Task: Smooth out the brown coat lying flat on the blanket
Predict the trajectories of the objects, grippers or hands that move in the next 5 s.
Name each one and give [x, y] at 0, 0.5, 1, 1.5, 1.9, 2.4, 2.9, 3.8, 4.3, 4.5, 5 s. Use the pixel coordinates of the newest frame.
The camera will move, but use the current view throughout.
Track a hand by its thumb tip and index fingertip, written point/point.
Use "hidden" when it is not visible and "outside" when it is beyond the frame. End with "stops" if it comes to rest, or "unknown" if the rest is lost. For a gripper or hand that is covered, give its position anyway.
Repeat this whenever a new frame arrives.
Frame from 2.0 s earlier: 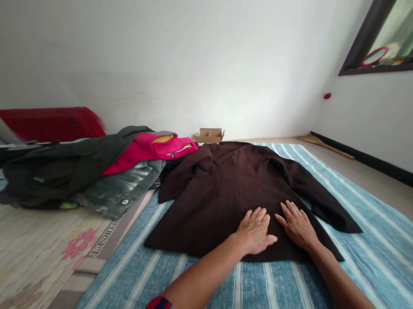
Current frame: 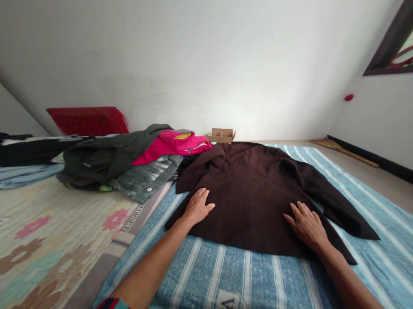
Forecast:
dark brown coat: [253, 192] [252, 193] [249, 189] [248, 188] [248, 186] [249, 191] [247, 190] [244, 184] [240, 182] [242, 180] [244, 178]
left hand: [212, 204]/[208, 191] [207, 203]/[203, 188] [198, 189]/[195, 188] [203, 186]/[205, 187] [201, 186]/[203, 185] [214, 175]/[211, 174] [215, 167]/[212, 168] [212, 163]/[210, 160] unknown
right hand: [286, 216]/[290, 204] [213, 222]/[215, 206] [213, 222]/[214, 207] [212, 222]/[213, 206] [211, 222]/[214, 204] [210, 222]/[211, 205] [210, 218]/[212, 203] [207, 218]/[212, 200] [263, 170]/[271, 165] [269, 173]/[278, 170] [269, 173]/[278, 169]

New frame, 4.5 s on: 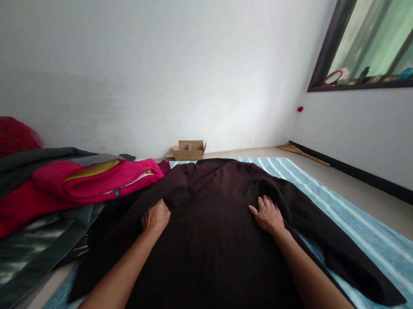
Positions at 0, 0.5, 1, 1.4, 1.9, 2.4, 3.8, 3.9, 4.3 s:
left hand: [165, 207]/[165, 203] [243, 197]/[246, 198] [253, 193]/[249, 187] [252, 188]/[246, 183] [251, 185]/[243, 180] [241, 193]/[235, 187] [232, 193]/[222, 185] [233, 194]/[222, 185] unknown

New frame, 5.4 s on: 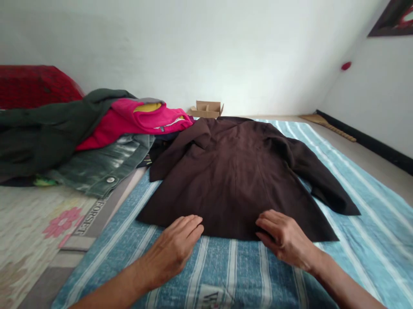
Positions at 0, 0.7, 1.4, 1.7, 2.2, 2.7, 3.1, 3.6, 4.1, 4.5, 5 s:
dark brown coat: [236, 172] [237, 175] [234, 175] [233, 182] [233, 188] [233, 186] [235, 184] [234, 182] [235, 182] [236, 187] [236, 187]
left hand: [187, 240]/[207, 230] [193, 225]/[203, 226] [185, 216]/[192, 214] [175, 231]/[190, 220] [174, 243]/[191, 232] [169, 254]/[191, 236] [212, 238]/[219, 219] [259, 212]/[258, 197] [259, 212]/[257, 197] [261, 217]/[257, 200] [246, 205]/[245, 192]
right hand: [260, 228]/[255, 226] [275, 230]/[264, 221] [288, 225]/[275, 211] [298, 241]/[282, 223] [294, 252]/[279, 237] [296, 255]/[279, 237] [316, 230]/[306, 215] [313, 203]/[311, 211] [313, 220]/[319, 223] [314, 215]/[317, 213] [259, 230]/[259, 210]

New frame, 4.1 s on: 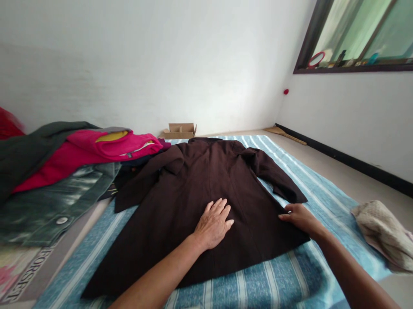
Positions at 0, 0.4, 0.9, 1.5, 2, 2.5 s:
left hand: [232, 221]/[230, 207] [233, 225]/[231, 210] [219, 217]/[218, 205] [152, 214]/[152, 207] [140, 211]/[144, 212] [140, 212]/[140, 212]
right hand: [277, 217]/[282, 219] [277, 212]/[280, 210] [235, 240]/[234, 220] [201, 273]/[193, 246] [196, 282]/[186, 255] [189, 294]/[181, 256]

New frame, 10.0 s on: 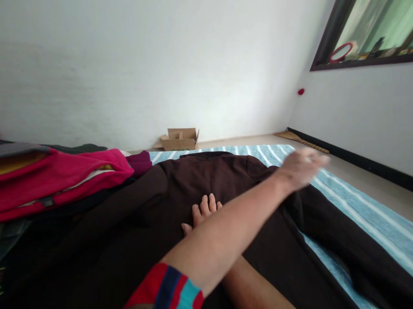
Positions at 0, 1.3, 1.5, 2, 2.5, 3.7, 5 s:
dark brown coat: [216, 230] [218, 227] [219, 228] [218, 228] [218, 231] [214, 297] outside
right hand: [184, 229]/[193, 207] [185, 234]/[190, 201] [187, 236]/[189, 203] [186, 241]/[187, 207] [183, 224]/[192, 202] [246, 259]/[255, 228] outside/[293, 289]

